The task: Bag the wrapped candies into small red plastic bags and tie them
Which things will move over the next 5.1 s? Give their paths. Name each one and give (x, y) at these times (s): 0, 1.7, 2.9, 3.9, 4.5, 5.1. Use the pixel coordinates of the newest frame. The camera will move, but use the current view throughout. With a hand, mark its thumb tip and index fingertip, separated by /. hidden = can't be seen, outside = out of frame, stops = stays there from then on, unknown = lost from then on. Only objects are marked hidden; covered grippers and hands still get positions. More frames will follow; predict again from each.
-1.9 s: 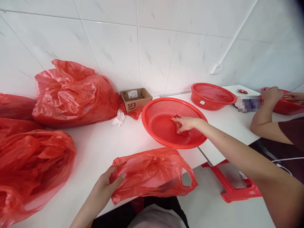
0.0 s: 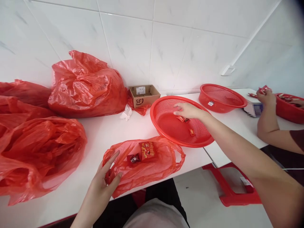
small red plastic bag: (143, 165) (141, 168) (143, 162) (128, 175) (123, 182) (120, 166)
dark red wrapped candy: (182, 118) (140, 149) (133, 151) hidden hidden hidden
left hand: (122, 169)/(118, 152) (121, 169)/(113, 150) (122, 170)/(114, 149) (32, 153)/(31, 143) (128, 127)/(108, 144) (118, 119)/(117, 132)
right hand: (175, 115)/(173, 108) (137, 150)/(128, 146) (161, 132)/(159, 131) (190, 106)/(192, 101) (111, 129)/(100, 123) (131, 126)/(129, 126)

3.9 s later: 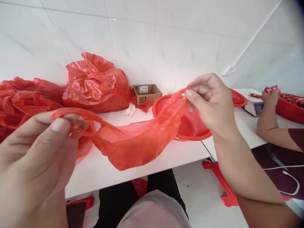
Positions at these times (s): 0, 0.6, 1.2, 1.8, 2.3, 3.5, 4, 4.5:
small red plastic bag: (135, 144) (132, 151) (128, 145) (126, 144) (138, 149) (132, 154) (135, 158) (137, 157)
left hand: (71, 122)/(69, 117) (135, 111)/(119, 124) (126, 107)/(125, 119) (126, 127)/(130, 131) (124, 123)/(131, 114) (122, 146)/(125, 137) (125, 153)/(127, 145) (123, 159)/(128, 151)
right hand: (185, 95)/(187, 92) (124, 109)/(116, 104) (136, 113)/(135, 113) (129, 112)/(121, 106) (127, 121)/(124, 125) (132, 148)/(139, 142) (140, 148)/(142, 149) (149, 146)/(151, 149)

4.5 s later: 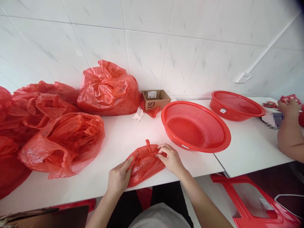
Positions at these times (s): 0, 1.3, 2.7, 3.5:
small red plastic bag: (144, 164) (138, 160) (137, 163) (132, 168)
left hand: (129, 165)/(134, 157) (117, 160)/(124, 149) (134, 150)/(136, 147) (132, 153)/(134, 147)
right hand: (157, 154)/(159, 157) (153, 137)/(147, 143) (153, 139)/(154, 139) (137, 155)/(136, 147)

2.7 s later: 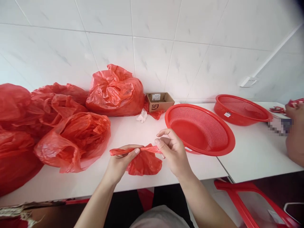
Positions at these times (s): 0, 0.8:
small red plastic bag: (143, 161) (139, 166)
right hand: (159, 139)/(161, 139) (144, 154)/(142, 146)

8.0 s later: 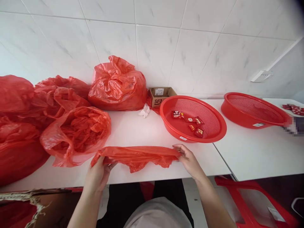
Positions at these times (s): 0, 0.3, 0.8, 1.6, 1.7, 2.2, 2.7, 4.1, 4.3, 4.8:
small red plastic bag: (138, 156) (144, 158) (142, 161) (148, 160) (152, 164) (157, 166) (161, 171) (160, 160) stops
red and yellow LOVE candy packet: (178, 115) (178, 115) (178, 115) (178, 115) (178, 115) (176, 114) (180, 110) (164, 152) stops
red candy packet with gold lettering: (199, 132) (199, 132) (199, 132) (199, 132) (199, 132) (199, 132) (199, 132) hidden hidden (177, 128)
left hand: (108, 148)/(108, 150) (118, 151)/(119, 150) (120, 162)/(115, 151) (125, 155)/(123, 139) (129, 156)/(127, 140) (134, 159)/(131, 144) (134, 159)/(137, 155) (143, 153)/(140, 141) (142, 154)/(140, 142) (139, 152)/(137, 140)
right hand: (175, 153)/(173, 148) (183, 162)/(175, 153) (166, 161)/(158, 147) (171, 165)/(157, 156) (170, 154)/(158, 146) (177, 121)/(173, 112) (182, 106)/(176, 109) (193, 134)/(188, 127) (197, 130)/(193, 128) (173, 123)/(171, 122)

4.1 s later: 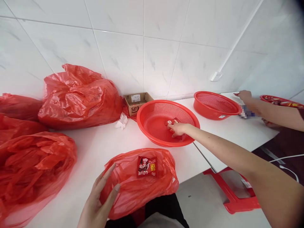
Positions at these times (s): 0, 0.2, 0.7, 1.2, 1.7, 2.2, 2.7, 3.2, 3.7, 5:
red candy packet with gold lettering: hidden hidden (155, 138) (131, 172) stops
small red wrapped candy: (172, 130) (172, 130) (172, 130) (172, 130) (159, 130) hidden hidden hidden hidden hidden
red candy packet with round white logo: (172, 122) (172, 122) (172, 122) (172, 122) (172, 122) (172, 122) (171, 122) (168, 126) (169, 125) (136, 159)
left hand: (118, 181)/(115, 164) (117, 183)/(115, 165) (115, 179)/(112, 163) (113, 180)/(109, 165) stops
right hand: (174, 138)/(168, 131) (176, 133)/(173, 132) (148, 136)/(146, 134) (154, 132)/(149, 129) (154, 128)/(154, 130) (137, 160)/(127, 155) (169, 123)/(167, 114) (170, 130)/(169, 126) (171, 130)/(169, 125) (139, 165)/(135, 156)

